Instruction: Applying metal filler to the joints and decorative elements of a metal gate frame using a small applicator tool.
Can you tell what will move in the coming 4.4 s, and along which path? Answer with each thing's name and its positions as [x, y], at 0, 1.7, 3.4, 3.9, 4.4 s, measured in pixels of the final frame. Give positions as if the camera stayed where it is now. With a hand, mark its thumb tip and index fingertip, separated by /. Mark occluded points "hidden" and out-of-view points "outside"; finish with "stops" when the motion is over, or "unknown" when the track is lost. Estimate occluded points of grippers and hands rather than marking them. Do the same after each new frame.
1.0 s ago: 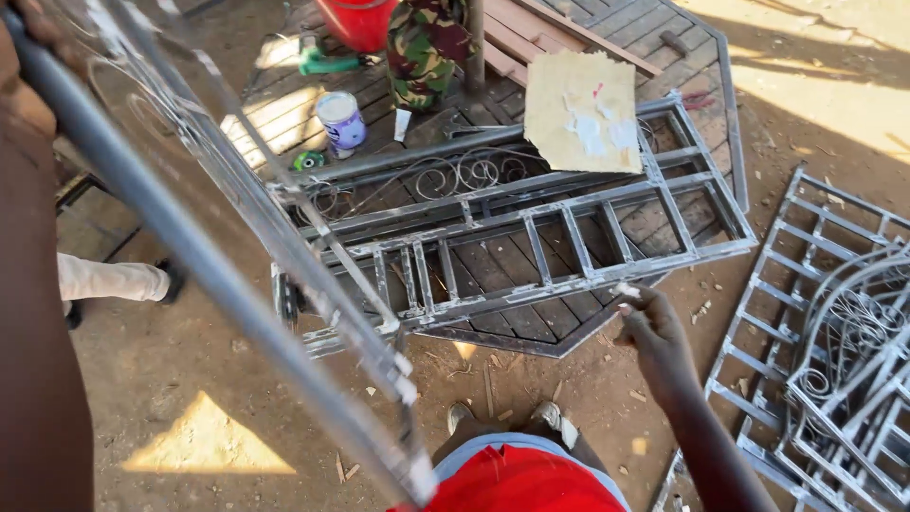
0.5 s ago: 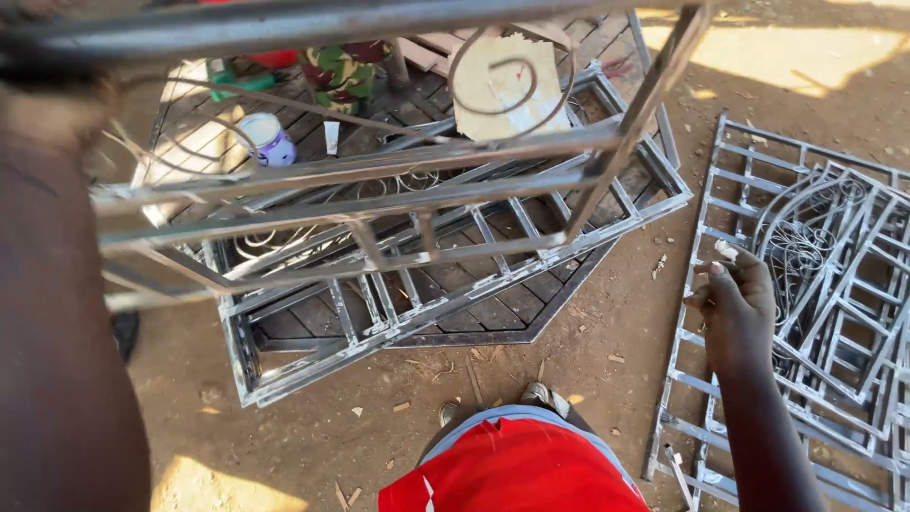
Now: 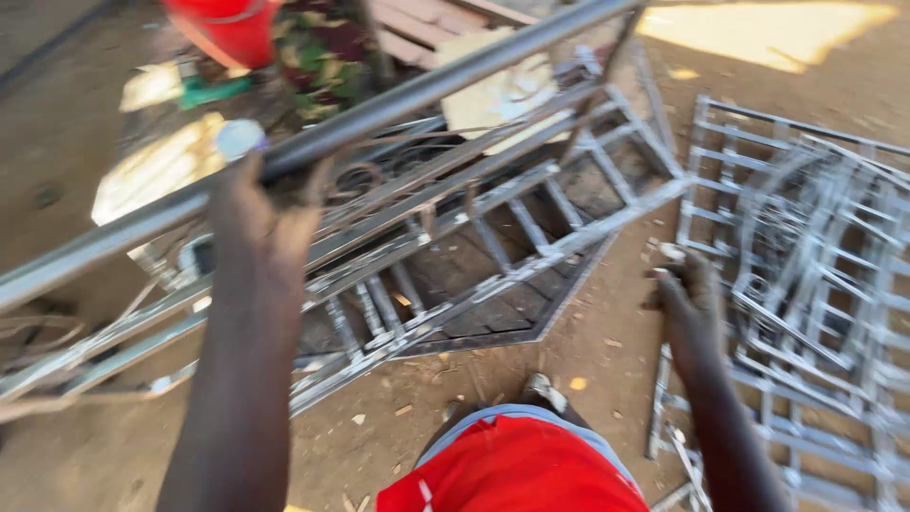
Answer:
metal gate frame with round top tube and scrollwork: [320, 228] [435, 106] hidden [431, 111] [434, 116]
small white filler applicator: [671, 253] [570, 90] [573, 189] [584, 182] [584, 183]
left hand: [247, 138]/[265, 143] [367, 55]/[365, 76] unknown
right hand: [666, 274]/[672, 251] [577, 133]/[568, 111] [586, 214]/[570, 190] [591, 209]/[581, 181] [588, 213]/[582, 184]

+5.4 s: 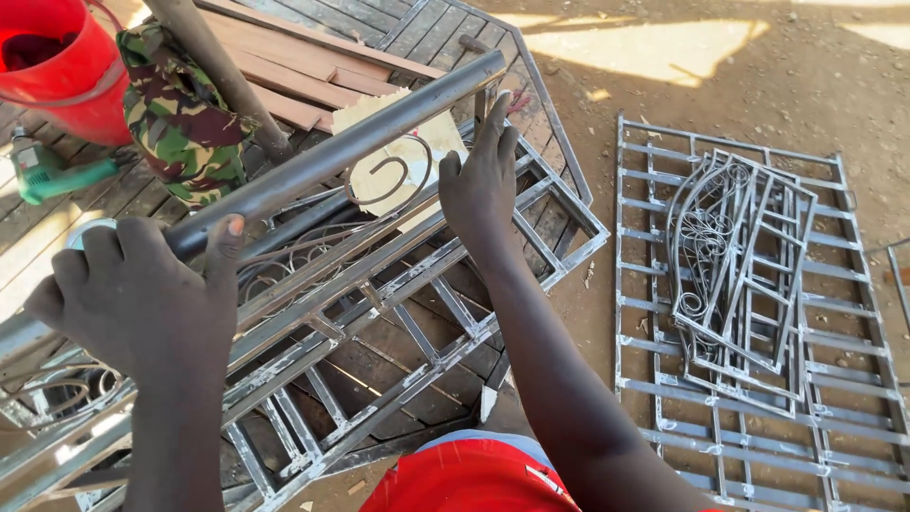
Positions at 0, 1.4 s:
right hand: [454, 158]/[507, 95] [454, 132]/[523, 88]

